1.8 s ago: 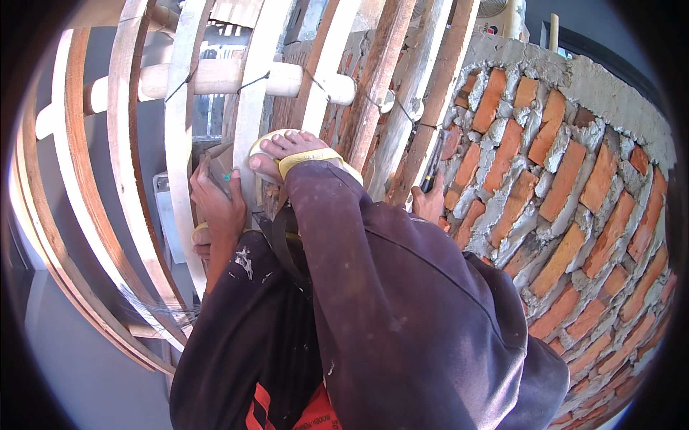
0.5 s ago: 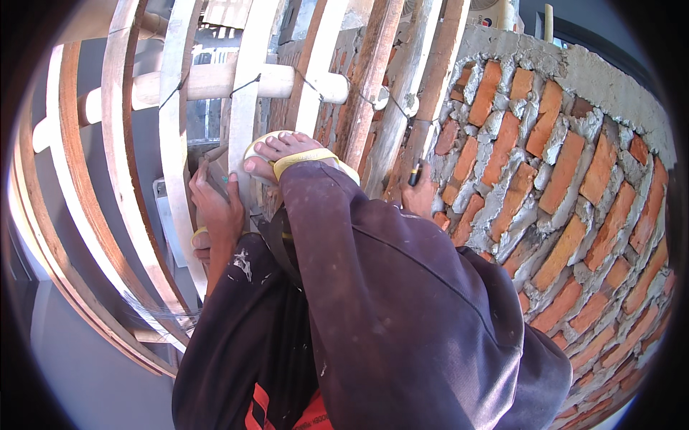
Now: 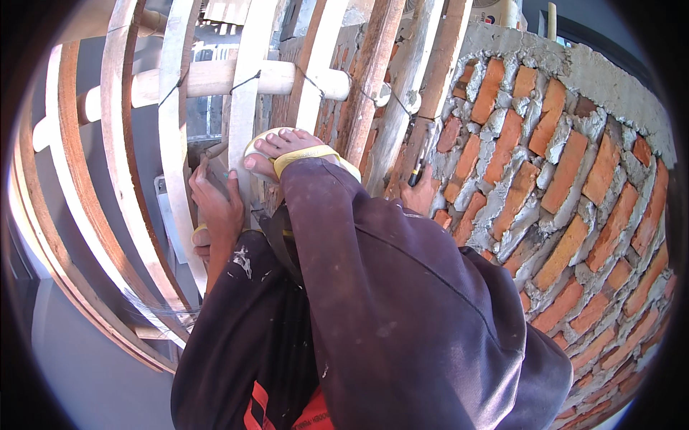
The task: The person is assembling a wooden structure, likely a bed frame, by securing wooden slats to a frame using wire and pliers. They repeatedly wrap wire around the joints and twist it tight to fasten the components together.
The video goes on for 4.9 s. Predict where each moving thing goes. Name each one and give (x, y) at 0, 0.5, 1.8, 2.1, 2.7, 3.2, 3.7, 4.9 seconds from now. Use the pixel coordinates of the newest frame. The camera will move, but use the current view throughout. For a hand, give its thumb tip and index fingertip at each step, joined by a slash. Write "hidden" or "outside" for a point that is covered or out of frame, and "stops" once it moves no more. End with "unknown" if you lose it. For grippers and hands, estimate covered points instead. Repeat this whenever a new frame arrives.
metal pincer pliers with black and yellow handles: (422, 157) (456, 143) (439, 153) (439, 152) (439, 153) (400, 112) (156, 235) (143, 279)
left hand: (231, 173)/(203, 160) (230, 174)/(203, 161) (229, 175)/(202, 162) (229, 175)/(203, 161) (230, 174)/(203, 160) (252, 176)/(234, 160) (172, 213)/(168, 190) (151, 254)/(153, 273)
right hand: (405, 181)/(423, 163) (443, 170)/(466, 141) (435, 176)/(457, 149) (435, 180)/(455, 153) (432, 175)/(451, 148) (405, 153)/(395, 114) (230, 201)/(183, 196) (188, 229)/(169, 229)

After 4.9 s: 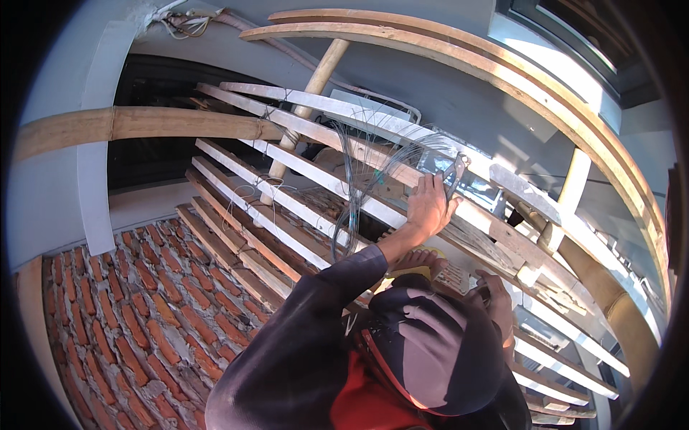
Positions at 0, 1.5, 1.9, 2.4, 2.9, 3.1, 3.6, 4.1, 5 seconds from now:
large folded bundle of tie wire: (356, 193) (307, 187) (484, 177) (479, 170) (477, 174) (474, 171) (470, 169) (438, 154) (460, 161)
left hand: (459, 201)/(441, 179) (309, 189)/(311, 183) (454, 128)/(465, 133) (448, 129)/(452, 135) (444, 129)/(449, 137) (432, 124)/(440, 133) (436, 129)/(441, 138) (429, 127)/(435, 136) (448, 139)/(454, 150)
right hand: (475, 295)/(481, 275) (470, 274)/(471, 257) (443, 272)/(450, 259) (443, 277)/(450, 269) (466, 261)/(472, 258) (463, 273)/(469, 270) (466, 262)/(469, 253) (470, 277)/(480, 275) (463, 270)/(469, 255)

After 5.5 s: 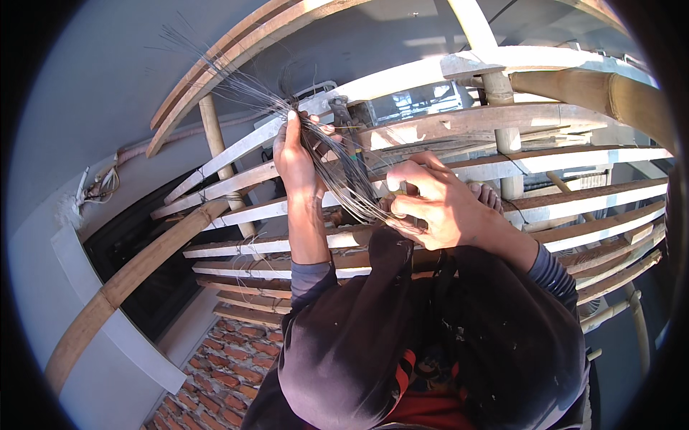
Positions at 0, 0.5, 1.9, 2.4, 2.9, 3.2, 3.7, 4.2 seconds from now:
large folded bundle of tie wire: (305, 125) (283, 129) (232, 194) (272, 197) (264, 206) stops
thin length of a few wire strands: (377, 213) (366, 211) hidden hidden (439, 111) (435, 125) (269, 141) (219, 195)
left hand: (288, 116)/(310, 115) (264, 122)/(283, 119) (242, 194)/(237, 203) (287, 206)/(276, 209) (347, 186)/(391, 153) (366, 102)/(430, 105) (209, 129)/(209, 110) (142, 180)/(146, 159)
right hand: (402, 222)/(401, 208) (408, 233)/(413, 226) unknown

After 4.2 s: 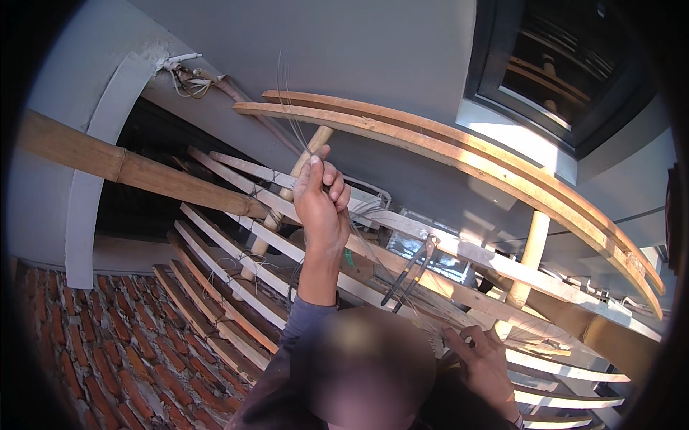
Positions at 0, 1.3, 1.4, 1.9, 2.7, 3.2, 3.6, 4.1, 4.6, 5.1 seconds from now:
thin length of a few wire strands: (361, 239) (499, 265) (497, 265) (498, 267) (508, 254) (508, 259) (509, 259) (507, 255) (498, 260) (423, 266)
left hand: (313, 158)/(326, 148) (483, 273)/(493, 280) (476, 277)/(488, 283) (479, 281)/(488, 279) (492, 266)/(508, 251) (494, 255)/(507, 258) (497, 257)/(511, 261) (494, 253)/(505, 253) (490, 255)/(496, 260) (403, 134)/(427, 125)
right hand: (461, 357)/(449, 333) (545, 262)/(554, 240) (547, 252)/(553, 231) (546, 260)/(546, 242) (551, 239)/(550, 223) (535, 249)/(536, 235) (536, 250)/(536, 235) (536, 247)/(540, 235) (522, 258)/(522, 244) (416, 325)/(409, 296)

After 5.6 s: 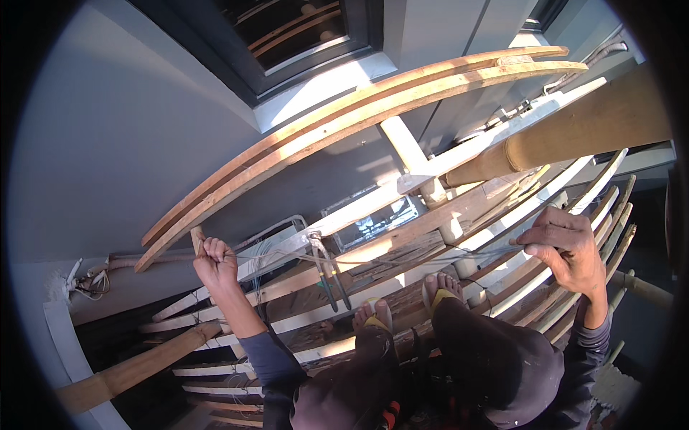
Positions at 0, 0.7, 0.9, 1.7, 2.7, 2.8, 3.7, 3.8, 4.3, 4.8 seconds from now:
thin length of a few wire strands: (371, 262) (389, 227) (372, 252) (385, 228) (359, 280) (373, 284) (425, 236) (395, 261) (423, 237) (472, 218)
left hand: (199, 238)/(197, 231) (229, 226)/(230, 219) (228, 204)/(230, 197) (247, 180)/(253, 175) (230, 163)/(235, 158) (238, 162)/(244, 157) (295, 168)/(298, 163) (262, 164)/(262, 160) (278, 166)/(282, 159) (308, 176)/(309, 169)
right hand: (530, 246)/(524, 240) (530, 181)/(525, 176) (509, 275)/(497, 269) (570, 247)/(561, 246) (495, 336)/(483, 342) (539, 296)/(525, 296) (533, 266)/(537, 270) (510, 328)/(503, 326) (537, 281)/(532, 277) (566, 235)/(560, 228)

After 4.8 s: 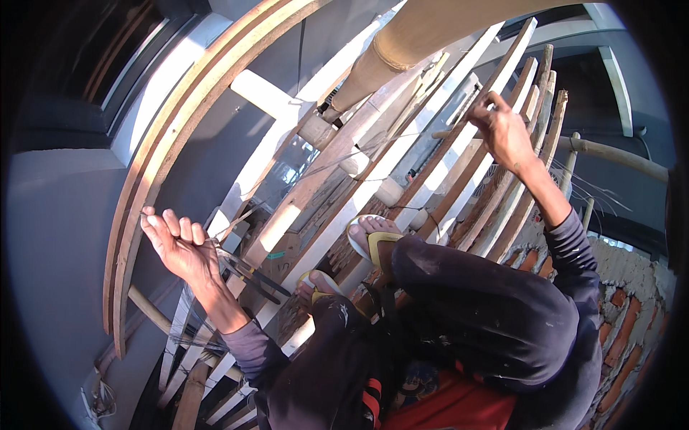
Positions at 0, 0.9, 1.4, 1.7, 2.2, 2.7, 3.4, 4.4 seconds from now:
thin length of a few wire strands: (344, 159) (323, 189) (305, 244) (299, 182) (303, 156) (316, 152) (297, 222) (343, 186)
left hand: (150, 217)/(148, 207) (130, 209)/(133, 202) (138, 193)/(145, 181) (135, 181)/(137, 168) (149, 172)/(150, 159) (153, 180)/(160, 169) (139, 214)/(138, 209) (196, 196)/(206, 187)
right hand: (484, 123)/(474, 117) (502, 120)/(490, 102) (519, 199)/(510, 171) (461, 163)/(447, 165) (486, 125)/(478, 124) (486, 89)/(477, 82) (467, 197)/(455, 197) (512, 85)/(502, 76)

